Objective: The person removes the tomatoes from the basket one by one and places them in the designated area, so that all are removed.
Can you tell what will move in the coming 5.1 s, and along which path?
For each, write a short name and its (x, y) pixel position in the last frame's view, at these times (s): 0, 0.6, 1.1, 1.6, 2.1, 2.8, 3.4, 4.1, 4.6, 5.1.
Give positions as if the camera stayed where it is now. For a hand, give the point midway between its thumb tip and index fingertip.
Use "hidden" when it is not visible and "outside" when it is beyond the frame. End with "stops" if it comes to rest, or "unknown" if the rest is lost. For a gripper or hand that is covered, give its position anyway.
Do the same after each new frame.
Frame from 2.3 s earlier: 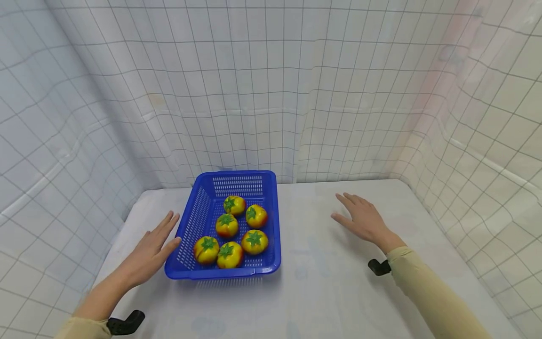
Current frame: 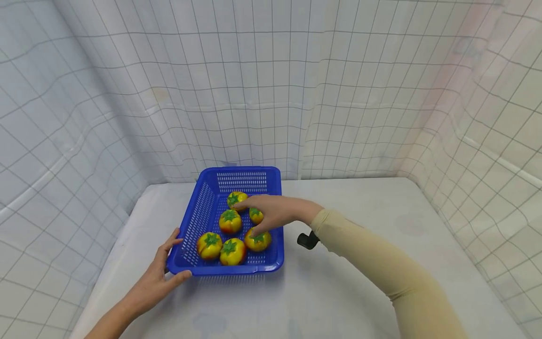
yellow-red tomato: (233, 251) (233, 251) (233, 251) (233, 251) (232, 252) (231, 253) (234, 239) (261, 204) (293, 189) (310, 192)
left hand: (179, 251) (176, 260) stops
right hand: (233, 222) (225, 242) (223, 248) (224, 246) (223, 248) (221, 252) (224, 237) (252, 202) (284, 187) (303, 191)

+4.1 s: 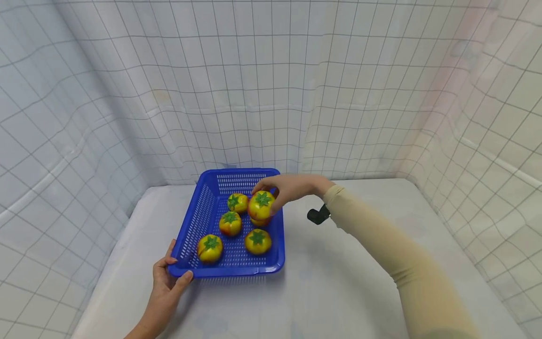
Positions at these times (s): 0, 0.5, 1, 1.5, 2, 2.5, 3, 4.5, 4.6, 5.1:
yellow-red tomato: (262, 205) (293, 190) (310, 193) (324, 201) (332, 210) stops
right hand: (253, 204) (284, 188) (303, 192) (317, 201) (324, 210) (325, 214) (325, 215) (331, 211) (333, 209) (332, 195)

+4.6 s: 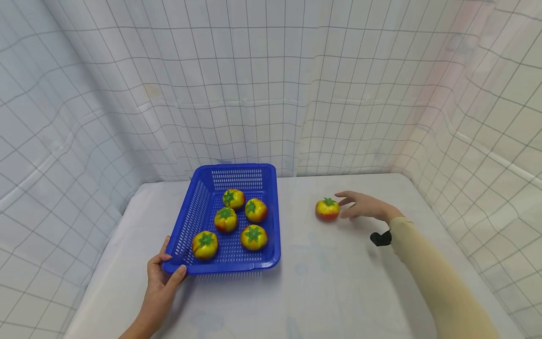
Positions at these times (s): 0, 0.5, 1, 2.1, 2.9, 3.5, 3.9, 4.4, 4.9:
right hand: (329, 205) (328, 191) (299, 184) (226, 212) (201, 232) (196, 238) (197, 240) (199, 245) (198, 249)

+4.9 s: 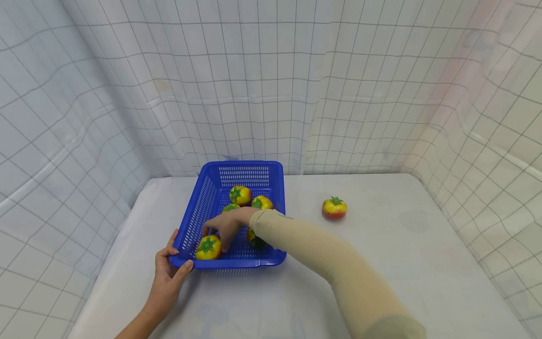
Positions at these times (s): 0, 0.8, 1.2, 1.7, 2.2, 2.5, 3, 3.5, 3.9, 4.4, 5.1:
yellow-red tomato: (208, 248) (208, 249) (210, 247) (219, 231) (245, 211) (265, 200) (296, 194) (321, 191) (339, 191) (358, 192) (366, 205)
right hand: (204, 244) (203, 248) (205, 246) (213, 230) (239, 209) (260, 198) (289, 192) (314, 191) (334, 190) (351, 192) (358, 204)

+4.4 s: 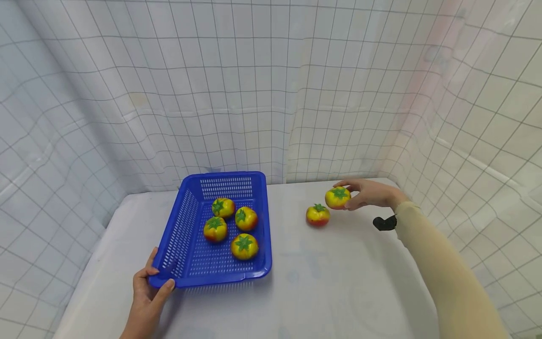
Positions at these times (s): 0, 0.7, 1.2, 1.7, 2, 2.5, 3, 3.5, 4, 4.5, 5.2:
yellow-red tomato: (338, 198) (346, 210) stops
right hand: (332, 198) (339, 209) (341, 213) (341, 214) (342, 213) (342, 212) (352, 206) (348, 195) (332, 191) (306, 191) (266, 194)

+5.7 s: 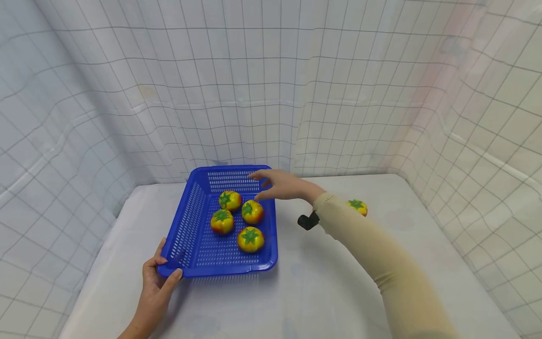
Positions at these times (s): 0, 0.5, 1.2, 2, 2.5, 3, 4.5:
right hand: (244, 188) (225, 188) (218, 192) (220, 197) (221, 198) (221, 199) (219, 189)

